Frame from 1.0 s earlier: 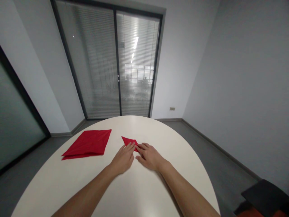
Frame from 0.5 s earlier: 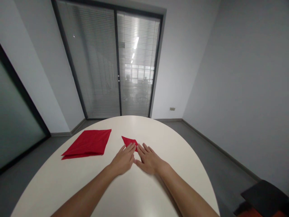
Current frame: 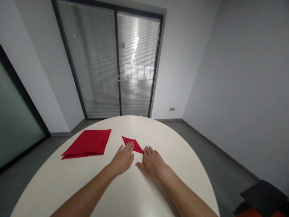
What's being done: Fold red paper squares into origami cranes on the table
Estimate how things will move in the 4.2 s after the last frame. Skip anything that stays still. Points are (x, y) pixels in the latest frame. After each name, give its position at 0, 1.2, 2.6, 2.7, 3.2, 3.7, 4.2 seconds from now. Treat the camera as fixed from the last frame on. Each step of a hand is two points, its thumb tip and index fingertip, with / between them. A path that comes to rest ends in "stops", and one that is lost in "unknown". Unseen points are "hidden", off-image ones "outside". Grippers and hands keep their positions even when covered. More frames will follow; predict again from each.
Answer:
folded red paper: (134, 145) (137, 150) (139, 153) (139, 152) (138, 153) stops
left hand: (133, 154)/(134, 145) (136, 152)/(138, 144) (132, 154)/(135, 152) (132, 152)/(135, 151) (131, 148)/(131, 148) (130, 150)/(129, 149) (130, 150)/(130, 145)
right hand: (137, 162)/(143, 148) (141, 153)/(136, 142) (146, 147)/(144, 147) (146, 146)/(144, 147) (143, 148)/(144, 148) (142, 148)/(142, 149) (141, 149)/(140, 146)

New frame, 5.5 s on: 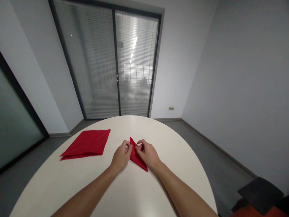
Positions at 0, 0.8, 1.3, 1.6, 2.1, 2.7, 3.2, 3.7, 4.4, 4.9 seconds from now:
folded red paper: (136, 155) (134, 155) (133, 147) (132, 147) (133, 148) (133, 149) (134, 149) (134, 148) (138, 147) (139, 147)
left hand: (131, 145)/(131, 147) (127, 147)/(128, 145) (132, 153)/(135, 146) (129, 151)/(129, 143) (131, 151)/(133, 143) (129, 151)/(132, 144) (130, 152)/(134, 144) (133, 152)/(135, 147) (132, 155)/(138, 149) (130, 151)/(134, 152)
right hand: (138, 147)/(137, 145) (137, 157)/(135, 155) (136, 155)/(130, 150) (132, 163)/(133, 148) (130, 168)/(134, 148) (131, 160)/(133, 147) (138, 156)/(135, 146) (135, 157)/(132, 148) (137, 155)/(138, 145) (139, 152)/(139, 143)

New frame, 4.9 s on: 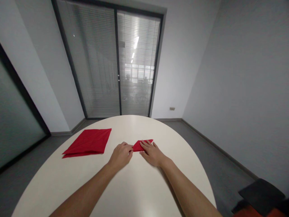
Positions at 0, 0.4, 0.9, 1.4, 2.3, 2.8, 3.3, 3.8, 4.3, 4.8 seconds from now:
right hand: (140, 151)/(140, 143) (142, 149)/(140, 143) (142, 145)/(141, 145) (143, 146)/(143, 147) (139, 162)/(138, 147) (138, 160)/(136, 154) (143, 150)/(141, 150) (143, 149)/(140, 150) (144, 147)/(142, 149) (146, 148)/(141, 148)

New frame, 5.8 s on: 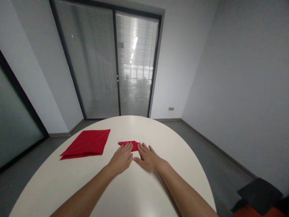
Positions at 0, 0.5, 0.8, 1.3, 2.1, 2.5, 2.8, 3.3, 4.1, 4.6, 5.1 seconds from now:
folded red paper: (134, 146) (134, 146) (135, 147) (135, 146) (135, 146) (135, 147) (135, 148) (136, 148) (135, 146) (136, 152) (135, 153)
right hand: (133, 158)/(137, 145) (136, 155)/(136, 146) (141, 151)/(138, 147) (146, 147)/(143, 145) (147, 148)/(142, 143) (146, 145)/(144, 146) (145, 149)/(142, 148) (147, 149)/(142, 148) (144, 144)/(142, 143) (143, 147)/(142, 148) (144, 149)/(141, 149)

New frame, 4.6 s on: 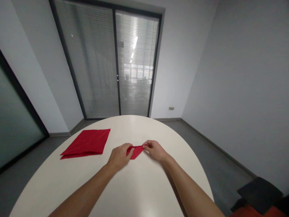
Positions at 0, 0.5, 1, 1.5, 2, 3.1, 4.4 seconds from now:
folded red paper: (135, 151) (134, 152) (133, 153) (134, 154) (135, 150) (130, 148) (134, 149)
right hand: (143, 146)/(142, 148) (144, 149)/(141, 149) (142, 149)/(140, 151) (144, 152)/(137, 152) (140, 150)/(139, 152) (130, 163)/(128, 149) (141, 150)/(139, 152)

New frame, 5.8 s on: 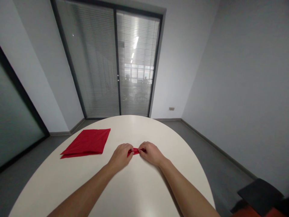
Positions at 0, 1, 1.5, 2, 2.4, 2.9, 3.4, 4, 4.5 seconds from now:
left hand: (132, 152)/(133, 153) (130, 149)/(133, 150) (129, 149)/(132, 149) (131, 147)/(133, 146) (132, 150)/(135, 150) (131, 151)/(135, 152) (134, 157)/(138, 148) (132, 152)/(135, 146) (132, 153)/(137, 148)
right hand: (141, 151)/(138, 152) (143, 151)/(138, 152) (144, 150)/(141, 147) (140, 153)/(136, 153) stops

